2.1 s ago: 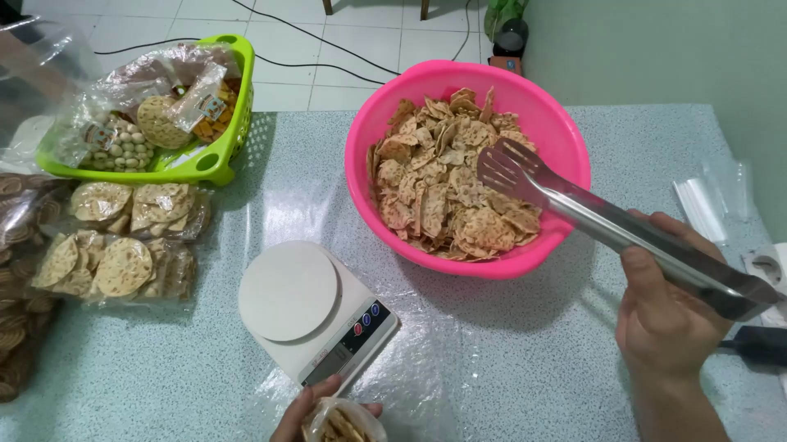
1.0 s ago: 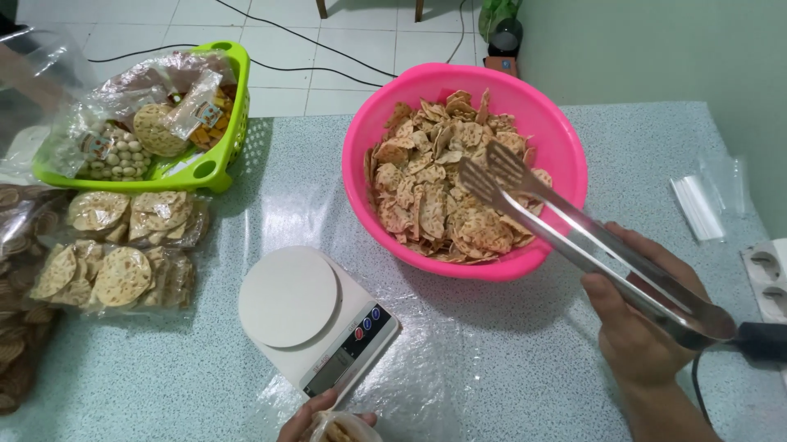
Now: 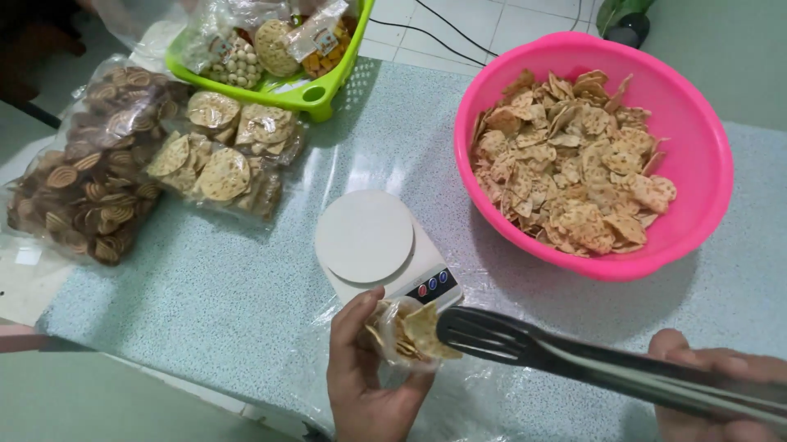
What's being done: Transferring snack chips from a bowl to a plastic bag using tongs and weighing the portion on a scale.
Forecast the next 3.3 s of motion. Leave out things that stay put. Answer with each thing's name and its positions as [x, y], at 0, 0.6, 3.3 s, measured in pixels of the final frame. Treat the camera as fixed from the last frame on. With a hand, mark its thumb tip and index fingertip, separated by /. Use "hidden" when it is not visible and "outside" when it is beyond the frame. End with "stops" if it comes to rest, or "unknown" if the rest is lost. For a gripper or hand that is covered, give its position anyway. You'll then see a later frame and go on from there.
metal tongs: [621, 372] [590, 379] [749, 271]
right hand: [750, 408]/[707, 364] [671, 435]/[655, 379] [745, 295]/outside

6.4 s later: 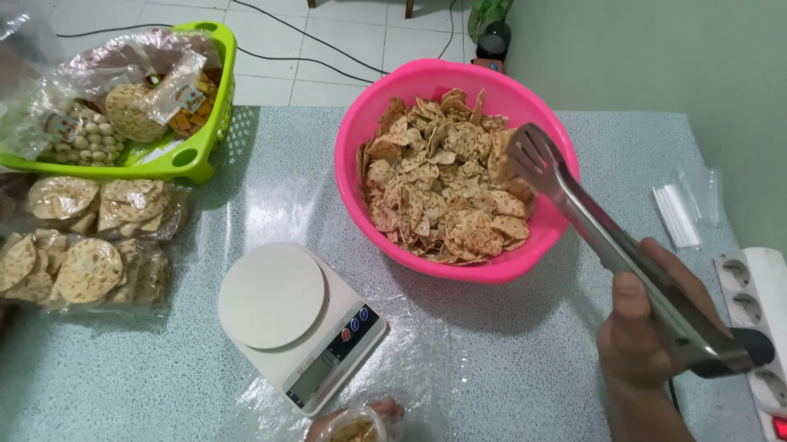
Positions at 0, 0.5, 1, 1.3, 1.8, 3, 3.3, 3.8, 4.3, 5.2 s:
metal tongs: [625, 254] [614, 225] [588, 202] [618, 196] [591, 217] [561, 229] [560, 240] [576, 243] [536, 330] [551, 370]
small clear plastic bag of chips: hidden hidden [349, 421] [334, 428] [326, 441] [324, 435] outside [324, 427] outside outside
right hand: [630, 279]/[657, 250] [612, 243]/[659, 214] [593, 210]/[612, 190] [648, 223]/[649, 195] [609, 228]/[611, 206] [569, 244]/[596, 216] [567, 254]/[583, 221] [632, 267]/[626, 240] [599, 327]/[567, 294] [600, 383]/[578, 338]

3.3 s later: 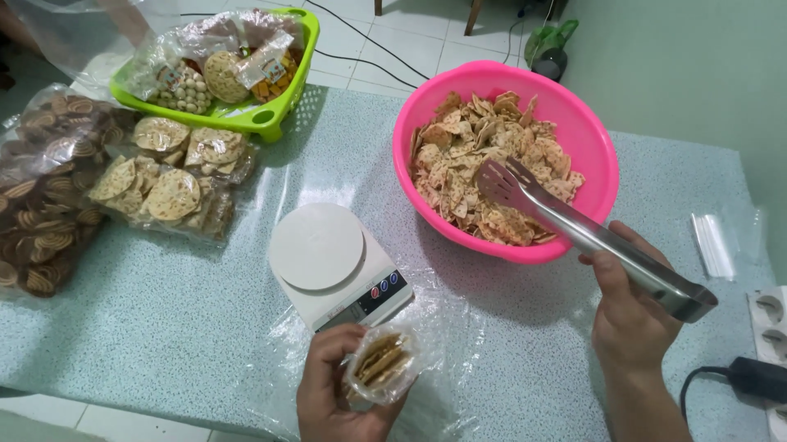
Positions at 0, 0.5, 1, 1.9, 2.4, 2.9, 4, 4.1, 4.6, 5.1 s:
metal tongs: [594, 239] [610, 243] [560, 317] [569, 350] [592, 301] [598, 269] [615, 236] [617, 242] [593, 257] [629, 249]
small clear plastic bag of chips: [381, 363] [362, 352] [360, 364] [357, 385] [321, 262] [302, 258] [302, 258] [302, 258] [320, 252] [327, 335]
left hand: [413, 368]/[372, 346] [400, 380]/[365, 332] [405, 394]/[383, 336] [414, 403]/[395, 343] [325, 294]/[323, 280] [266, 369]/[251, 356] [299, 338]/[285, 330] [319, 301]/[290, 285] [321, 266]/[311, 256] [278, 338]/[322, 286]
right hand: [599, 252]/[619, 226] [662, 269]/[659, 246] [621, 319]/[594, 286] [616, 366]/[600, 324] [677, 326]/[680, 282] [687, 267]/[671, 266] [660, 265]/[685, 240] [648, 263]/[675, 239] [600, 272]/[613, 235] [672, 277]/[669, 255]

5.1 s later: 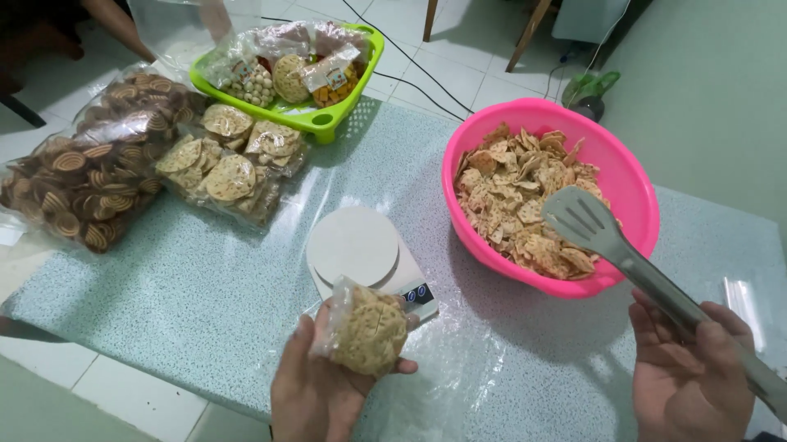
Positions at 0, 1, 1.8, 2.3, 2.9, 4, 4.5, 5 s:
metal tongs: [664, 295] [648, 277] [658, 278] [660, 298] [613, 368] [576, 414] [584, 422] [570, 418]
small clear plastic bag of chips: [364, 328] [365, 243] [353, 255] [365, 250] [400, 354] [392, 364] [400, 357] [418, 362]
left hand: [320, 323]/[361, 282] [359, 272]/[360, 211] [337, 289]/[321, 246] [363, 285]/[367, 242] [387, 355]/[405, 322] [418, 375]/[417, 338] [420, 373]/[416, 332] [420, 385]/[439, 344]
right hand: [706, 328]/[705, 307] [718, 328]/[701, 297] [714, 326]/[710, 299] [673, 316]/[693, 297] [662, 400]/[639, 351] [660, 430]/[616, 401] outside/[632, 410] outside/[612, 419]

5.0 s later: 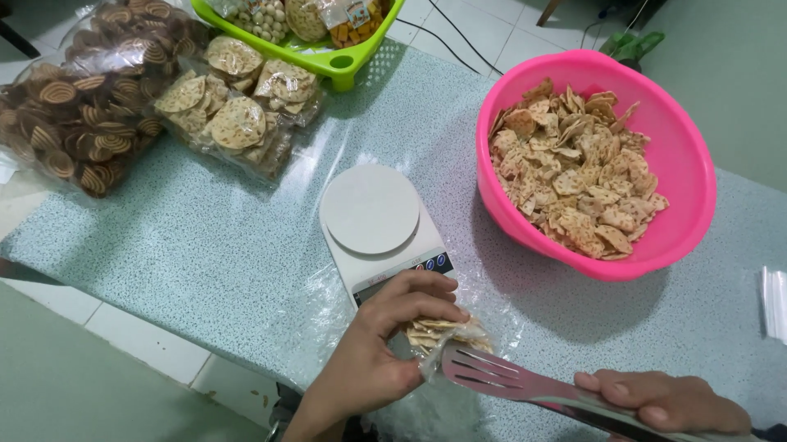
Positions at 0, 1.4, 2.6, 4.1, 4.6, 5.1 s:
metal tongs: [599, 408] [595, 403] [617, 391] [617, 397] [656, 232] [654, 239]
small clear plastic bag of chips: [440, 339] [438, 349] [436, 343] [441, 354] [433, 358] [471, 383]
left hand: [439, 362]/[465, 322] [440, 366]/[476, 332] [452, 361]/[463, 326] [455, 367]/[461, 339] [435, 368]/[420, 359] [456, 401]/[438, 393]
right hand: outside/[649, 414] outside/[632, 397] [623, 433]/[644, 387] [722, 437]/[715, 390] [628, 295]/[695, 238] [548, 438]/[543, 368]

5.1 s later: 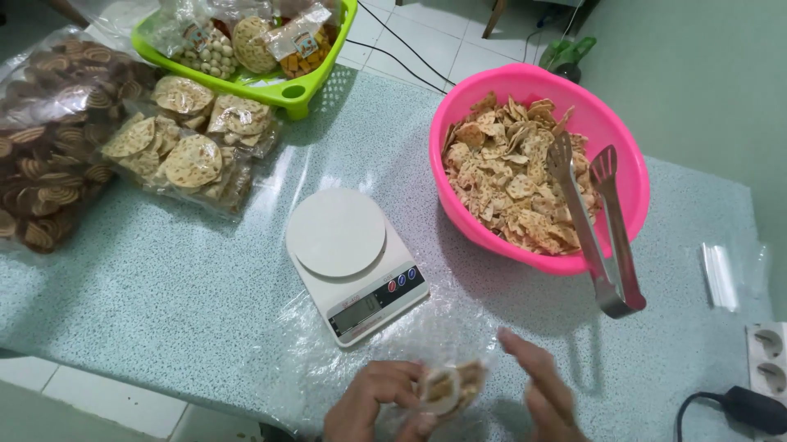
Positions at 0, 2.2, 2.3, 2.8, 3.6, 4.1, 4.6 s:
small clear plastic bag of chips: [448, 390] [459, 391] [463, 392] [463, 390] [457, 390] [453, 396] [483, 394]
left hand: [436, 410]/[419, 405] [385, 394]/[403, 381] [385, 394]/[403, 381] [402, 419]/[397, 359] [371, 413]/[330, 415] [363, 407]/[334, 359] outside
right hand: [528, 431]/[515, 364] [481, 405]/[472, 382] [484, 406]/[475, 381] [509, 421]/[482, 394] [492, 417]/[464, 376] [483, 418]/[456, 403] [476, 421]/[481, 379]

